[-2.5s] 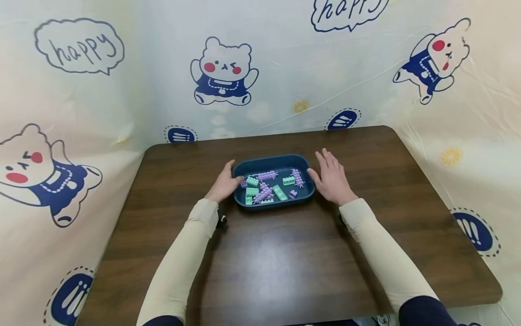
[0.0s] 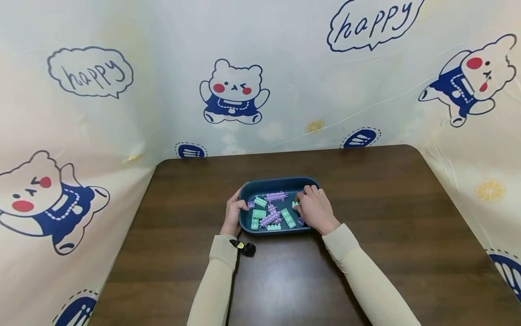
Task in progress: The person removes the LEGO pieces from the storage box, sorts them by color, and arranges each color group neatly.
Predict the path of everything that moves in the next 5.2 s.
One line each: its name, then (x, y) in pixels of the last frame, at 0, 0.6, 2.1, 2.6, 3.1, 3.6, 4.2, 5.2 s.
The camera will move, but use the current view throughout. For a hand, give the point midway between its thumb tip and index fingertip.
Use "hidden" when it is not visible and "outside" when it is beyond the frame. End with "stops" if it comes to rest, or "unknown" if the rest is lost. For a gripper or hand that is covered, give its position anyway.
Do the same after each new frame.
short mint green brick: (296, 205) (295, 206) (282, 225) (269, 244) (268, 247) stops
right hand: (288, 205) (287, 208) (271, 228) (259, 247) (261, 249) (262, 250) (261, 249) (275, 211)

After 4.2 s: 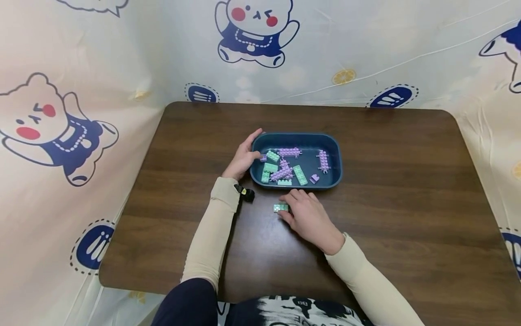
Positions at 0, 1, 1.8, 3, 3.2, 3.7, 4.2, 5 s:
long mint green brick: (300, 175) (298, 172) (301, 170) (313, 168) (315, 169) (306, 182) (308, 205) (302, 209)
right hand: (272, 208) (289, 173) (294, 176) (300, 168) (301, 170) (296, 188) (300, 209) (296, 211)

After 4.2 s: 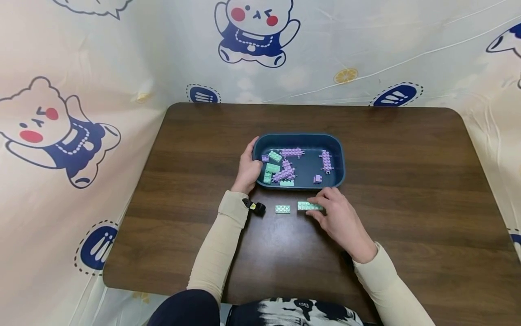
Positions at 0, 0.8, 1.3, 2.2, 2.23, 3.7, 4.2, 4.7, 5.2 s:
right hand: (301, 210) (298, 212) (298, 212) (297, 211) (298, 211) (296, 211) (295, 212) (284, 183) (268, 165)

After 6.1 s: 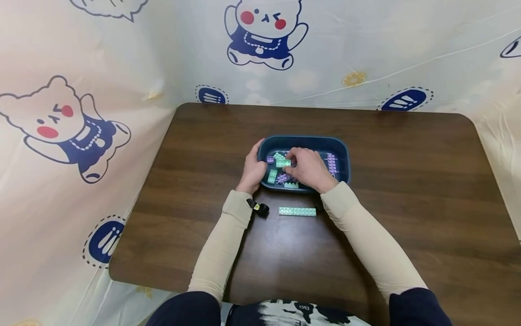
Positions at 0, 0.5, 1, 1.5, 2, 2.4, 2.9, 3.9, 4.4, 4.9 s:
short mint green brick: (283, 163) (302, 161) (313, 167) (326, 190) (331, 206) (328, 211) stops
right hand: (278, 165) (291, 162) (302, 169) (316, 194) (320, 209) (317, 213) (315, 212) (315, 212) (315, 212) (328, 202)

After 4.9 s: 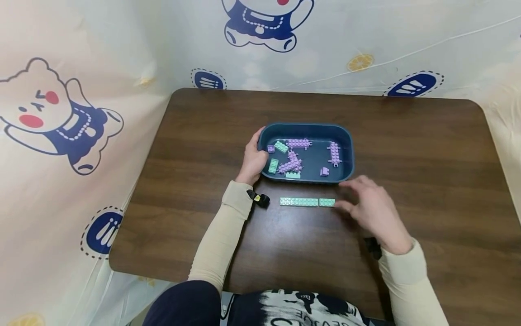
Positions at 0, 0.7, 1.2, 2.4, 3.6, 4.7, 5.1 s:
short mint green brick: (293, 175) (293, 175) (298, 172) (311, 168) (335, 166) (351, 201) (348, 202)
right hand: (330, 194) (304, 166) (297, 172) (305, 168) (326, 169) (343, 205) (340, 206)

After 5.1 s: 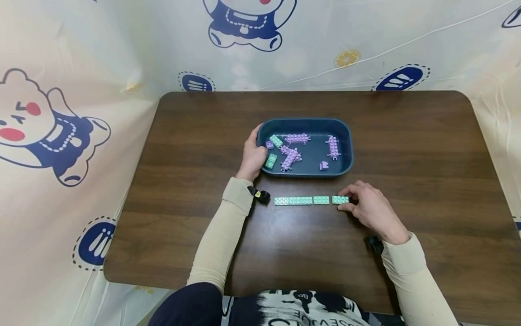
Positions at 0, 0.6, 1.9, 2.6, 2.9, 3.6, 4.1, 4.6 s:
right hand: (333, 204) (330, 203) (328, 202) (342, 182) (320, 157) (270, 138) (269, 143) (268, 148)

